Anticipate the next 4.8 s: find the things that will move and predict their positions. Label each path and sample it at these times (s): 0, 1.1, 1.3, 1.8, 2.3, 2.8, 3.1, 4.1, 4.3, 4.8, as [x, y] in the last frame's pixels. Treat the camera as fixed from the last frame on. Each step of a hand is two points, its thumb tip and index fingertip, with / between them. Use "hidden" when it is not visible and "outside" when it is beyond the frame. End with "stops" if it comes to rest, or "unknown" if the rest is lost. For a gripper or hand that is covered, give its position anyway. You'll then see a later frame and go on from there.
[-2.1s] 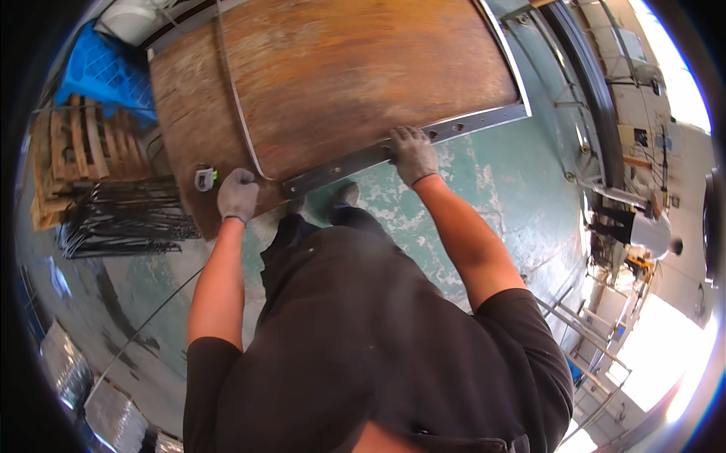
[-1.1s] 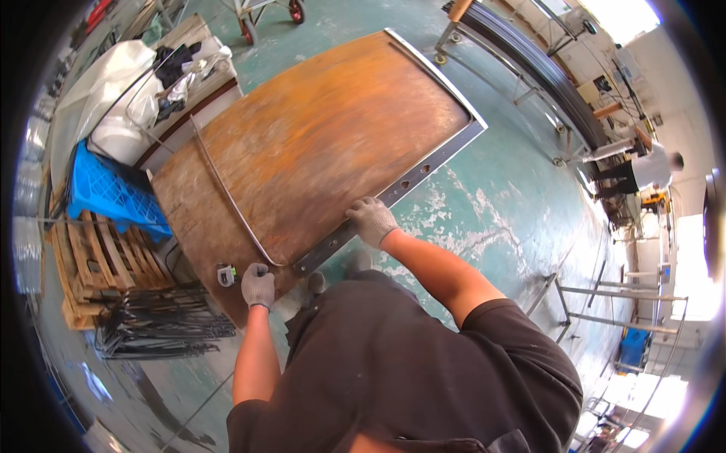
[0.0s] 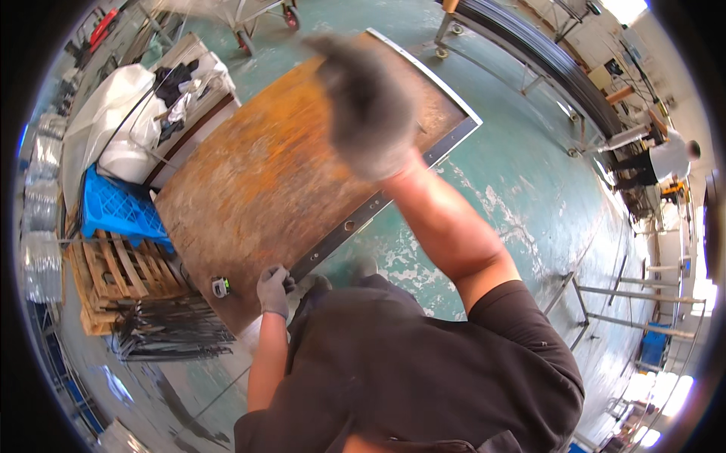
U-shaped bent metal rod: hidden [352, 190] [364, 199] [375, 197] [380, 194] [382, 191] [384, 189] [369, 202] [368, 203] [366, 207]
left hand: [282, 268]/[281, 267] [257, 264]/[254, 263] [270, 273]/[266, 275] [277, 283]/[276, 277] [284, 279]/[282, 276] [287, 276]/[285, 277] [291, 275]/[287, 275] [264, 287]/[262, 285] stops
right hand: [328, 69]/[316, 46] [403, 138]/[397, 137] [410, 150]/[406, 148] [408, 154]/[415, 150] [379, 190]/[383, 186] [389, 200]/[390, 182] [391, 203]/[389, 179] [395, 200]/[388, 177] [395, 208]/[385, 180] [377, 215]/[369, 196]

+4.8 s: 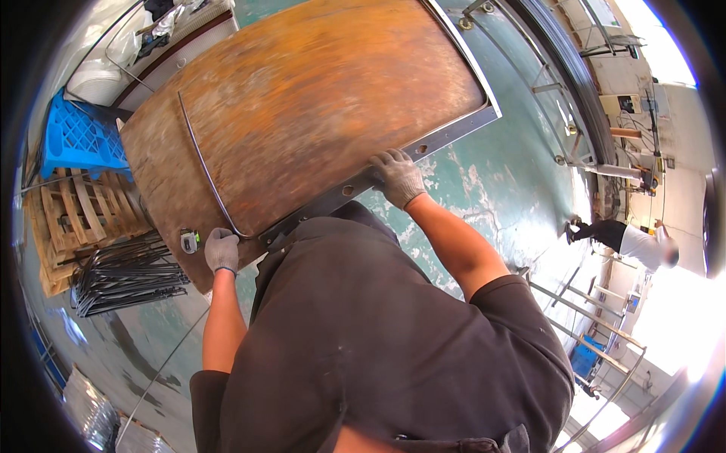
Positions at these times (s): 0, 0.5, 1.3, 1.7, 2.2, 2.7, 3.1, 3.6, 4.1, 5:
U-shaped bent metal rod: [365, 171] [364, 171] [361, 170] [358, 172] [356, 174] [359, 174] [355, 174] [355, 176] [387, 154] [380, 150]
left hand: [233, 238]/[231, 237] [232, 237]/[230, 236] [233, 235]/[231, 236] [236, 230]/[235, 232] [229, 214]/[225, 216] [213, 179]/[201, 182] [211, 165]/[202, 170] [208, 169]/[204, 171] [207, 173]/[203, 174] [203, 174]/[201, 171]

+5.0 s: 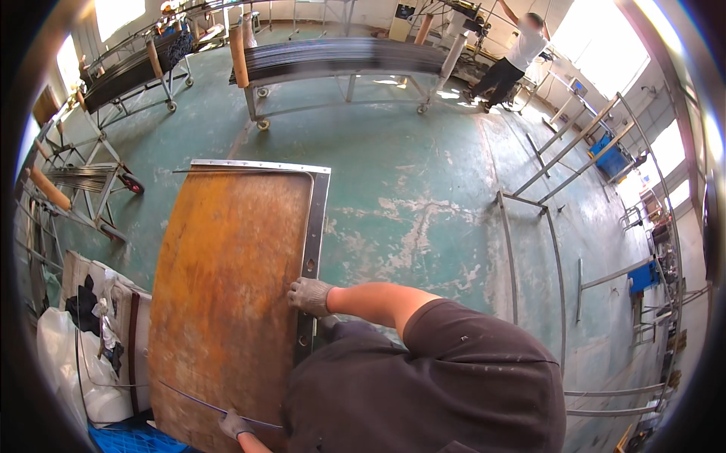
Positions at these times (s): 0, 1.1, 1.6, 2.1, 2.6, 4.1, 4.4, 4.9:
U-shaped bent metal rod: [299, 289] [368, 357] [393, 380] [389, 422] outside hidden outside outside
left hand: [232, 411]/[229, 410] [245, 404]/[232, 387] [355, 413]/[349, 401] [381, 435]/[382, 424] outside unknown
right hand: [306, 307]/[298, 303] [362, 356]/[360, 355] [385, 374]/[377, 367] [409, 372]/[405, 365] [371, 408]/[353, 404] [257, 399]/[236, 380] [271, 406]/[242, 384] [274, 402]/[247, 381]

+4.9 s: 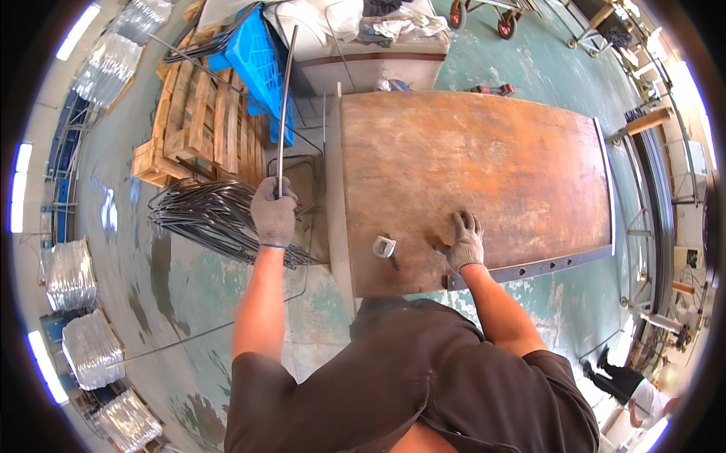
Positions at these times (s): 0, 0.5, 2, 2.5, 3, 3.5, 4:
U-shaped bent metal rod: [280, 181] [350, 201] hidden hidden hidden hidden hidden
left hand: [289, 200]/[286, 183] [362, 204]/[354, 199] [496, 295]/[502, 297] [533, 211]/[528, 211] [525, 213]/[519, 209] [614, 309]/[613, 303] [630, 309]/[629, 307]
right hand: [438, 245]/[457, 214] [437, 246]/[454, 215] [498, 327]/[520, 308] [541, 348]/[551, 338] [532, 389]/[527, 392] [573, 378]/[569, 379] [603, 374]/[598, 376]

